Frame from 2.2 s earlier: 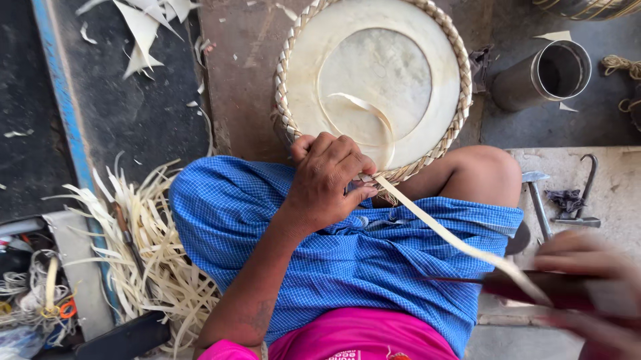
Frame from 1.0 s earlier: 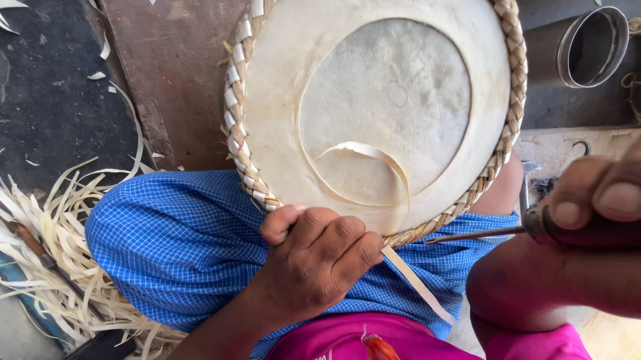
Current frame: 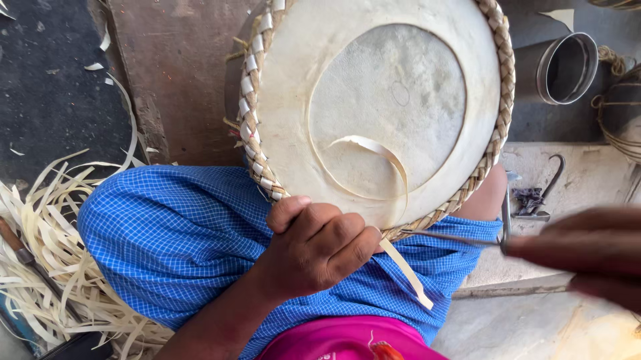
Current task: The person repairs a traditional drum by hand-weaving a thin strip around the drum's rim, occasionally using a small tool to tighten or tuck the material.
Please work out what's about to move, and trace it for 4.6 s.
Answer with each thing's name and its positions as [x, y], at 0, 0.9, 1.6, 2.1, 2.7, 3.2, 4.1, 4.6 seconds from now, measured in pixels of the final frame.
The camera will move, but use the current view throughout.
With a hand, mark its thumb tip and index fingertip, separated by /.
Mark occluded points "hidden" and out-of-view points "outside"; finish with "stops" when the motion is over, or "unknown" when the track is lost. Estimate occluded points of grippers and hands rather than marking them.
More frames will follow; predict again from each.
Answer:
metal drum with hide head and braided rim: [377, 105] [377, 110] [367, 105] [374, 101] [384, 108] [391, 120] [397, 123] [397, 123]
awl with wooden handle: [531, 248] [513, 281] [438, 269] [395, 263] [419, 284] stops
thin pale hide strip: [406, 270] [410, 272] [422, 269] [436, 266] [454, 219] [451, 245] hidden hidden
thin pale hide strip: [389, 155] [389, 155] [389, 155] [389, 155] [399, 195] [415, 223] [419, 210] [424, 207]
left hand: [371, 239]/[373, 234] [375, 248]/[380, 240] [388, 238]/[380, 227] [388, 221]/[381, 208] [423, 188]/[428, 184] [425, 203]/[447, 211] [442, 245]/[415, 239] [430, 233]/[408, 233]
right hand: [563, 272]/[516, 235] [518, 311]/[490, 273] [435, 287]/[436, 242] [393, 266]/[385, 207] [456, 224]/[445, 205] [463, 184]/[434, 198] [430, 231]/[413, 175] [437, 243]/[431, 179]

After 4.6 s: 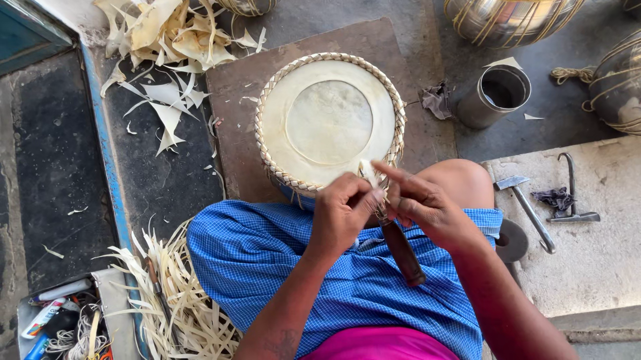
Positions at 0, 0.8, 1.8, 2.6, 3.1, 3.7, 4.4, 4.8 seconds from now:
awl with wooden handle: [399, 246] [392, 239] [390, 236] [396, 242] [396, 242] [423, 301] [412, 297] [412, 297]
thin pale hide strip: hidden [415, 214] [403, 210] [410, 211] [386, 201] [386, 250] [396, 262] [366, 241]
thin pale hide strip: [369, 174] [347, 165] [351, 162] [353, 158] [355, 162] [349, 239] [354, 211] [334, 183]
left hand: [378, 190]/[369, 197] [348, 178]/[341, 174] [357, 178]/[351, 177] [359, 176]/[353, 174] [361, 178]/[355, 176] [343, 191]/[341, 190] [341, 212]/[335, 191] [336, 201]/[332, 194]
right hand: [394, 204]/[380, 166] [384, 264]/[393, 219] [385, 259]/[388, 217] [370, 177]/[372, 173] [390, 192]/[400, 179] [423, 325]/[416, 303] [371, 213]/[373, 227] [373, 192]/[367, 208]

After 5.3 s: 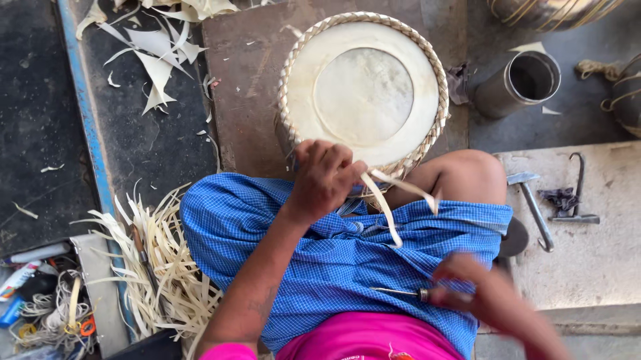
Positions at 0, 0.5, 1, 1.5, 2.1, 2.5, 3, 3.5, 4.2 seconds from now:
metal drum with hide head and braided rim: [362, 100] [355, 124] [351, 123] [347, 116] [337, 93] [330, 86] [324, 90] [318, 94] [321, 95]
awl with wooden handle: [429, 295] [419, 300] [413, 298] [439, 261] [402, 159] [399, 146] [384, 148] [385, 146] [382, 157]
thin pale hide strip: [385, 208] [419, 204] [414, 204] [403, 180] [394, 4] [373, 19] [442, 94] [429, 92] [423, 108]
left hand: [370, 177]/[366, 166] [374, 176]/[376, 142] [373, 176]/[379, 145] [377, 153]/[370, 138] [350, 80]/[346, 85] [361, 88]/[344, 85] [372, 108]/[343, 89] [368, 102]/[338, 87] [372, 103]/[339, 92]
right hand: [436, 289]/[434, 270] [427, 315]/[415, 290] [420, 315]/[408, 289] [462, 272]/[442, 243] [411, 186]/[416, 149] [412, 179]/[415, 140] [401, 180]/[405, 134] [407, 174]/[409, 128] [393, 179]/[405, 138]

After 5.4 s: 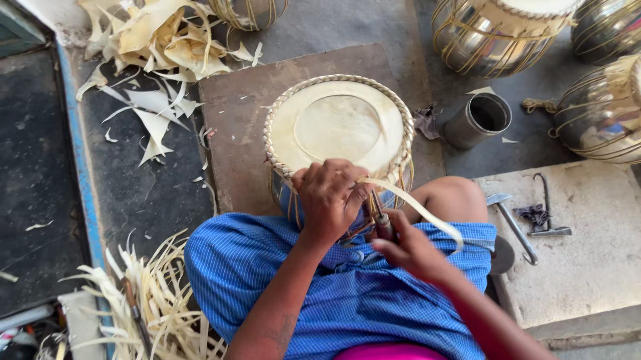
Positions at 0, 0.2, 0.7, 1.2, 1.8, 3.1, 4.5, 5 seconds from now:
metal drum with hide head and braided rim: [340, 145] [346, 149] [349, 154] [354, 153] [354, 155] [349, 155] [348, 152] [329, 138]
awl with wooden handle: [383, 224] [393, 243] [393, 243] [393, 243] [393, 243] [393, 243] [393, 243] [394, 320]
thin pale hide strip: [421, 208] [427, 233] [409, 197] [370, 190] [367, 177] [361, 171] [374, 187] [376, 189]
left hand: [371, 182]/[364, 174] [372, 189]/[371, 185] [370, 180]/[359, 178] [388, 196]/[377, 180] [390, 196]/[379, 187] [382, 186]/[376, 180] [382, 194]/[374, 190] [336, 119]/[329, 112]
right hand: [382, 233]/[384, 213] [405, 213]/[393, 211] [449, 221]/[440, 223] [384, 195]/[377, 176] [390, 202]/[378, 179] [391, 187]/[388, 176] [381, 211]/[393, 207] [389, 328]/[389, 314]

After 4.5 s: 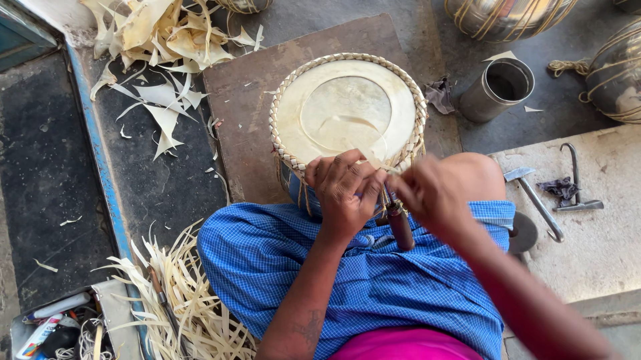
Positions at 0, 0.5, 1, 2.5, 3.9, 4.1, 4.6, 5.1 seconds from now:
metal drum with hide head and braided rim: [348, 128] [328, 114] [346, 129] [347, 122] [344, 127] [342, 127] [341, 128] [346, 124]
awl with wooden handle: [399, 222] [402, 299] [426, 281] [408, 279] [455, 207] [449, 204] [439, 214] [404, 213]
thin pale hide strip: [379, 165] [381, 167] [383, 168] [393, 196] hidden hidden hidden hidden
left hand: [385, 172]/[377, 168] [335, 93]/[327, 86] [368, 174]/[379, 164] [380, 171]/[376, 156] [409, 183]/[376, 163] [413, 182]/[373, 165] [409, 180]/[369, 172] [399, 185]/[374, 182]
right hand: [387, 189]/[400, 185] [399, 306]/[398, 292] [384, 185]/[392, 179] [411, 297]/[397, 277] [465, 233]/[451, 196] [462, 228]/[448, 195] [457, 224]/[440, 205] [400, 231]/[407, 209]

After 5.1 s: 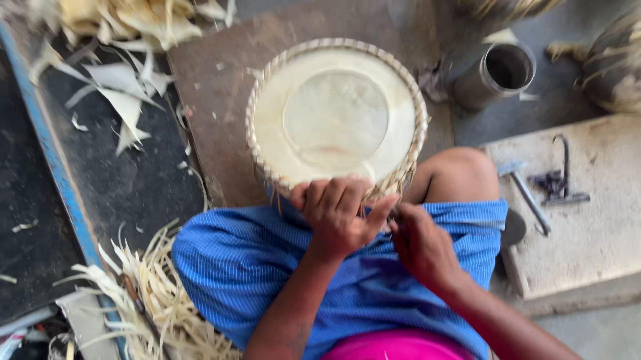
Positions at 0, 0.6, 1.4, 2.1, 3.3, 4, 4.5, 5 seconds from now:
metal drum with hide head and braided rim: [337, 122] [343, 132] [345, 136] [344, 138] [335, 131] stops
awl with wooden handle: [398, 217] [425, 255] [425, 255] [425, 255] [392, 239] [384, 229] [391, 229] [422, 266]
thin pale hide strip: [339, 152] [384, 210] [406, 203] [380, 188] [360, 179] [364, 176] [370, 172] [370, 196]
left hand: [395, 194]/[367, 188] [377, 186]/[383, 178] [367, 177]/[358, 177] [375, 189]/[366, 187] [364, 179]/[359, 174] [363, 177]/[359, 175] [366, 183]/[361, 179] [358, 198]/[357, 183]
right hand: [392, 231]/[400, 209] [399, 201]/[389, 210] [412, 201]/[394, 196] [394, 202]/[386, 172] [390, 243]/[370, 236] [368, 244]/[380, 212] [392, 243]/[378, 216] [402, 234]/[404, 218]

